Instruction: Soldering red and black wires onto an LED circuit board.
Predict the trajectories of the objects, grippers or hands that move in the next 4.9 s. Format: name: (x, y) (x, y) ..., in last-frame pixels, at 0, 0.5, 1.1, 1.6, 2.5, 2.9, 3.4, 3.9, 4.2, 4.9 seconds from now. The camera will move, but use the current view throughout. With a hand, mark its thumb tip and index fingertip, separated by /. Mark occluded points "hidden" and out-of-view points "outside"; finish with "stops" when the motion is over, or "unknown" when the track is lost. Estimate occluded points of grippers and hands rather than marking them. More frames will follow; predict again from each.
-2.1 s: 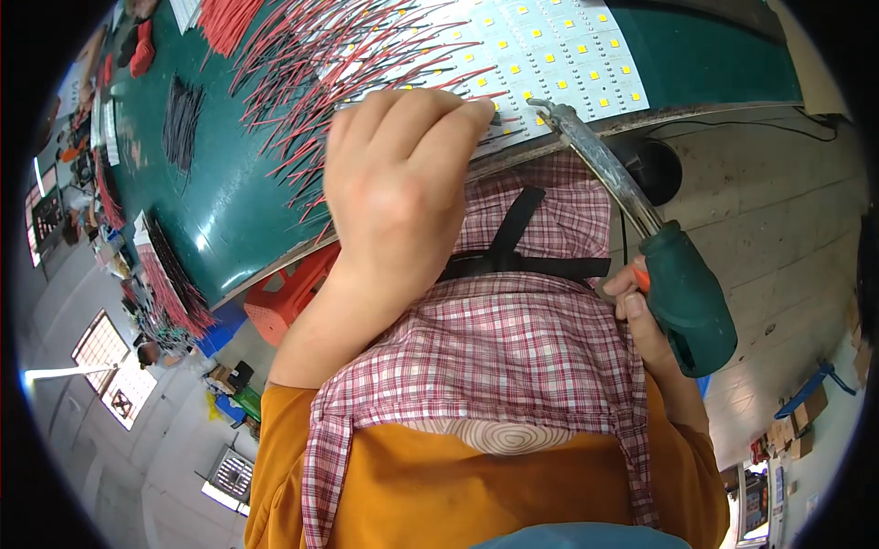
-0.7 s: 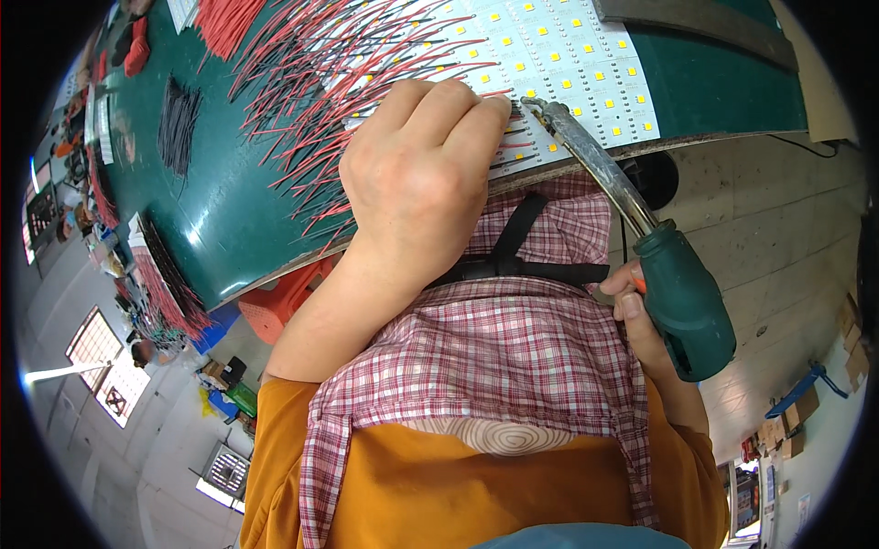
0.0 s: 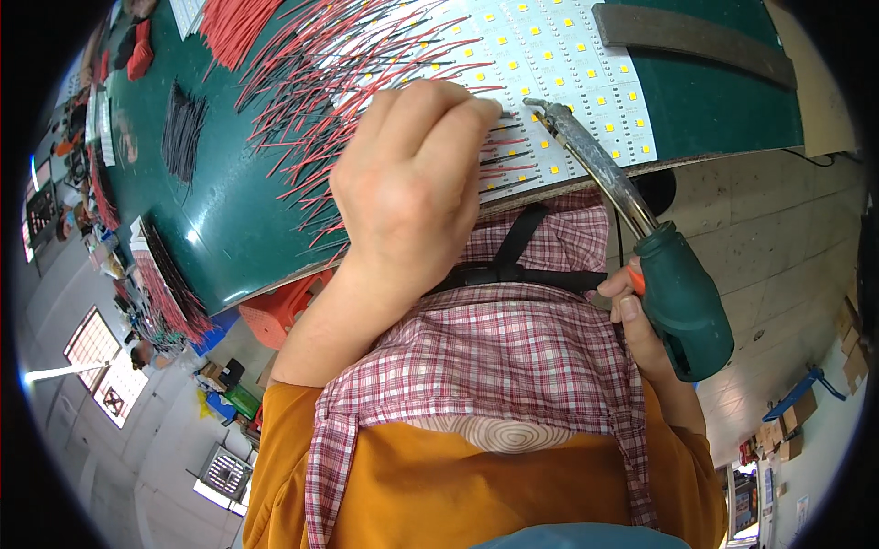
green soldering gun: (663, 250) (655, 243) (660, 236) (676, 235) (658, 224) (657, 227) (669, 216) (664, 217) (655, 214) (661, 195)
small bunch of black wires: (503, 114) (509, 110) (502, 97) (509, 101) (500, 83) (500, 85) (499, 90) (489, 70) (490, 69) (481, 54)
left hand: (474, 136)/(490, 115) (476, 132)/(493, 105) (464, 121)/(482, 93) (475, 125)/(487, 98) (464, 112)/(478, 82) (468, 114)/(480, 83) (469, 115)/(483, 87) (454, 103)/(467, 73) (459, 106)/(470, 74) (444, 86)/(461, 57)
right hand: (625, 292)/(624, 269) (607, 289)/(611, 273) (607, 285)/(610, 265) (614, 288)/(614, 271) (610, 277)/(607, 265) (612, 276)/(610, 265) (615, 271)/(609, 260) (610, 267)/(608, 257) (606, 268)/(604, 251) (609, 252)/(602, 245)

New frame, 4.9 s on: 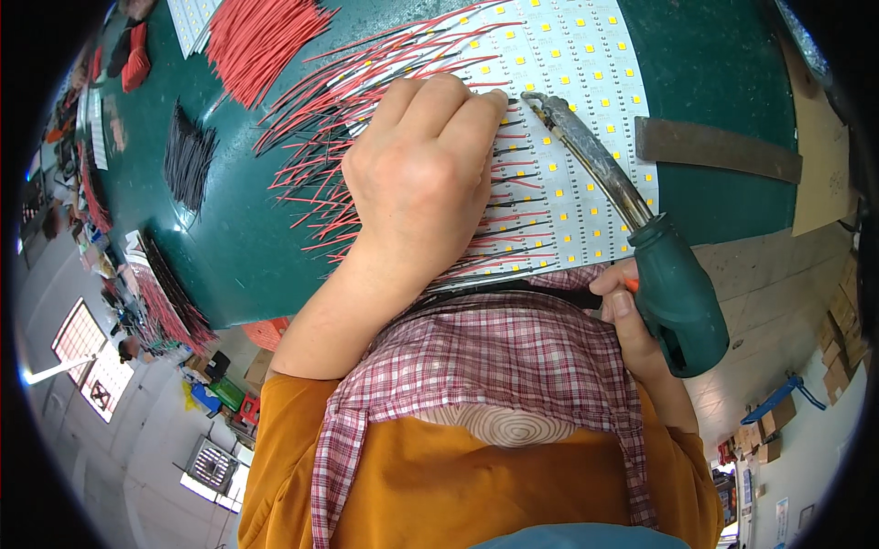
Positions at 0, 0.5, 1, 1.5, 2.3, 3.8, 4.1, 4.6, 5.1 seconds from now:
green soldering gun: (658, 242) (655, 234) (670, 212) (667, 211) (697, 219) (673, 207) (669, 209) (676, 211) (682, 178)
small bunch of black wires: (511, 100) (510, 93) (503, 76) (508, 72) hidden hidden hidden hidden hidden
small bunch of black wires: hidden hidden hidden hidden (170, 159) (509, 58) (512, 60) (510, 60) (493, 26)
left hand: (470, 128)/(492, 102) (473, 131)/(492, 102) (471, 104)/(486, 83) (478, 100)/(487, 83) (172, 155)/(165, 141) (467, 81)/(487, 62) (475, 89)/(492, 69) (474, 91)/(489, 69) (455, 50)/(474, 37)
right hand: (606, 289)/(601, 283) (606, 287)/(601, 278) (621, 274)/(613, 249) (617, 276)/(610, 254) (650, 268)/(653, 230) (612, 270)/(608, 260) (612, 271)/(608, 266) (615, 275)/(611, 261) (619, 256)/(616, 238)

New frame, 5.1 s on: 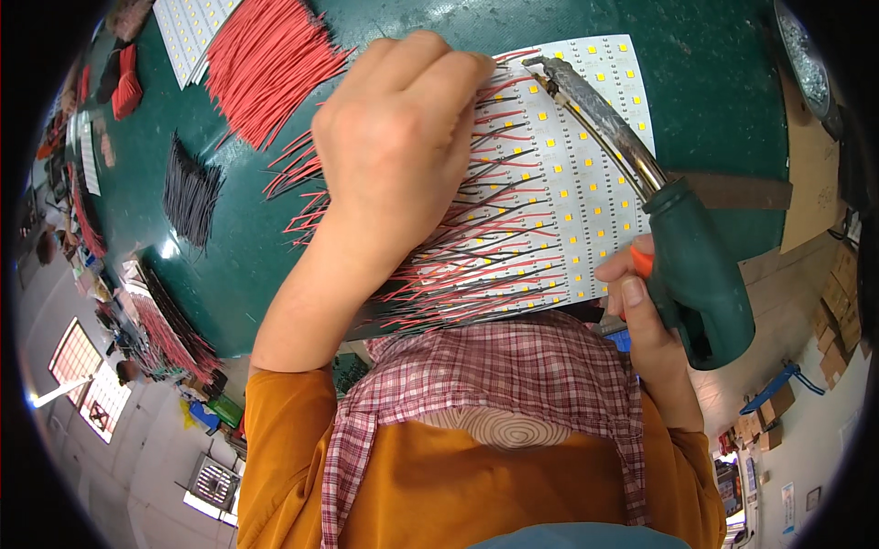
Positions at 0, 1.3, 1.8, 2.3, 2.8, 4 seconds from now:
green soldering gun: (676, 210) (684, 209) (677, 212) (728, 242) (728, 251) (745, 282)
small bunch of black wires: (499, 66) (534, 68) (547, 70) hidden hidden hidden
small bunch of red wires: hidden hidden hidden hidden (260, 15) (212, 93)
left hand: (459, 90)/(479, 78) (489, 92)/(507, 81) (502, 100)/(519, 91) (534, 103)/(540, 94) (268, 6)/outside (199, 66)/(208, 55)
right hand: (616, 284)/(614, 269) (632, 277)/(638, 245) (623, 283)/(629, 253) (672, 298)/(681, 261) (672, 302)/(683, 265) (678, 313)/(698, 275)

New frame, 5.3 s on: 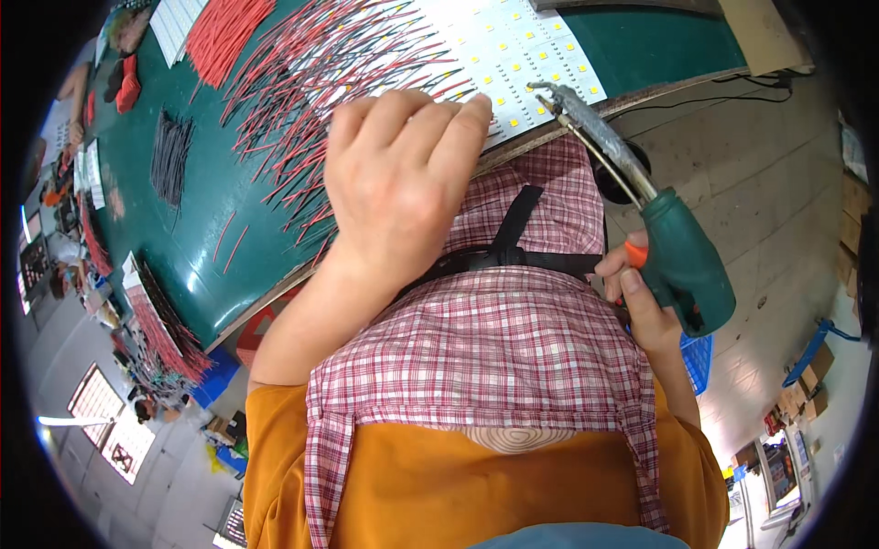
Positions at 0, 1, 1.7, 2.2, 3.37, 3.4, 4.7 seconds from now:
green soldering gun: (666, 217) (641, 251) (651, 240) (641, 255) (657, 232) (654, 231) (648, 212)
small bunch of red wires: (486, 107) (506, 137) (484, 124) (499, 134) (491, 122) (490, 122) (463, 88)
left hand: (465, 137)/(476, 108) (478, 162)/(491, 132) (450, 144)/(467, 120) (472, 153)/(479, 128) (459, 150)/(469, 120) (459, 150)/(470, 120) (442, 119)/(453, 94)
right hand: (625, 272)/(626, 229) (600, 296)/(602, 278) (617, 291)/(614, 254) (598, 299)/(607, 279) (615, 291)/(613, 258) (615, 290)/(614, 254) (602, 278)/(602, 256)

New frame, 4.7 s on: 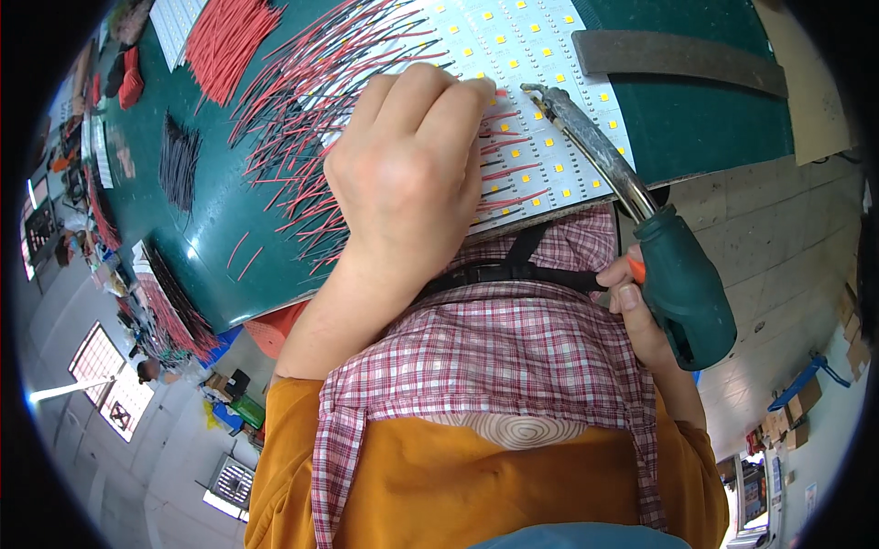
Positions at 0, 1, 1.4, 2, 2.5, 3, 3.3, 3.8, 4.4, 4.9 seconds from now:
green soldering gun: (663, 235) (664, 223) (663, 222) (669, 215) (664, 204) (664, 194) (661, 184) (673, 184) (705, 199) (711, 223)
small bunch of red wires: (500, 93) (497, 93) (502, 84) (499, 86) (491, 66) (494, 69) (483, 51) (480, 50) hidden hidden
left hand: (475, 122)/(490, 99) (462, 111)/(480, 93) (466, 116)/(485, 89) (469, 118)/(483, 93) (456, 99)/(475, 75) (459, 101)/(475, 81) (454, 74)/(462, 61) (456, 77)/(463, 64) (401, 63)/(404, 45) (458, 152)/(456, 143)
right hand: (611, 290)/(614, 270) (608, 277)/(607, 260) (605, 278)/(605, 263) (609, 270)/(604, 261) (615, 258)/(605, 248) (609, 258)/(601, 252) (615, 253)/(605, 237) (621, 254)/(611, 222) (640, 262)/(641, 215) (635, 279)/(645, 232)

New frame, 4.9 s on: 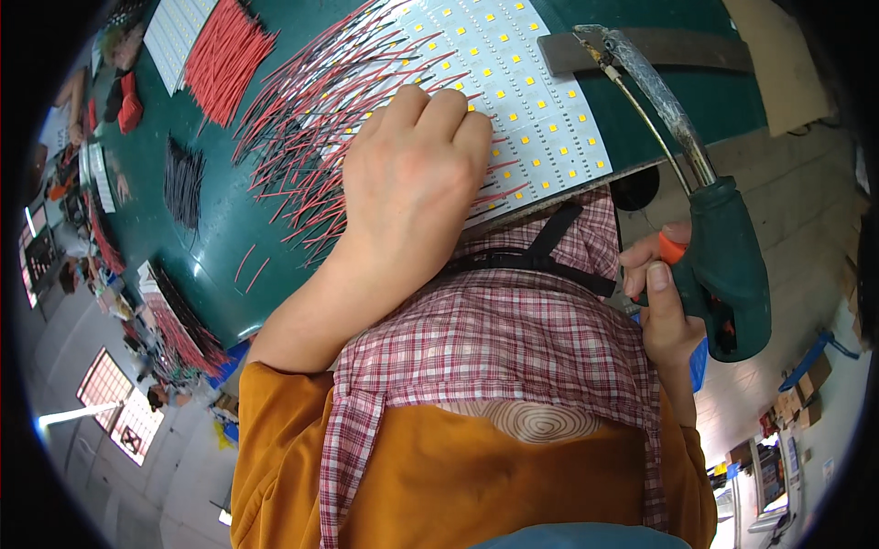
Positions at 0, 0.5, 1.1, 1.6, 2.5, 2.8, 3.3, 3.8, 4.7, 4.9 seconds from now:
green soldering gun: (717, 206) (738, 152) (739, 111) (738, 154) (685, 171) (664, 146) (679, 189) (688, 191) (699, 181) (699, 170)
small bunch of red wires: hidden (205, 204) (321, 209) (273, 237) (280, 191) (461, 59) (489, 51) (499, 47) hidden hidden
left hand: (469, 154)/(468, 145) (227, 222)/(214, 213) (323, 236)/(305, 198) (259, 240)/(265, 234) (258, 217)/(266, 195) (416, 91)/(435, 62) (464, 82)/(471, 56) (473, 82)/(480, 58) (419, 99)/(427, 75) (233, 129)/(238, 109)
right hand: (649, 266)/(655, 220) (667, 227)/(682, 171) (672, 204)/(681, 139) (686, 214)/(690, 170) (639, 237)/(637, 186) (635, 229)/(625, 174) (629, 256)/(621, 253) (637, 260)/(629, 251) (649, 247)/(644, 211) (655, 240)/(653, 197)

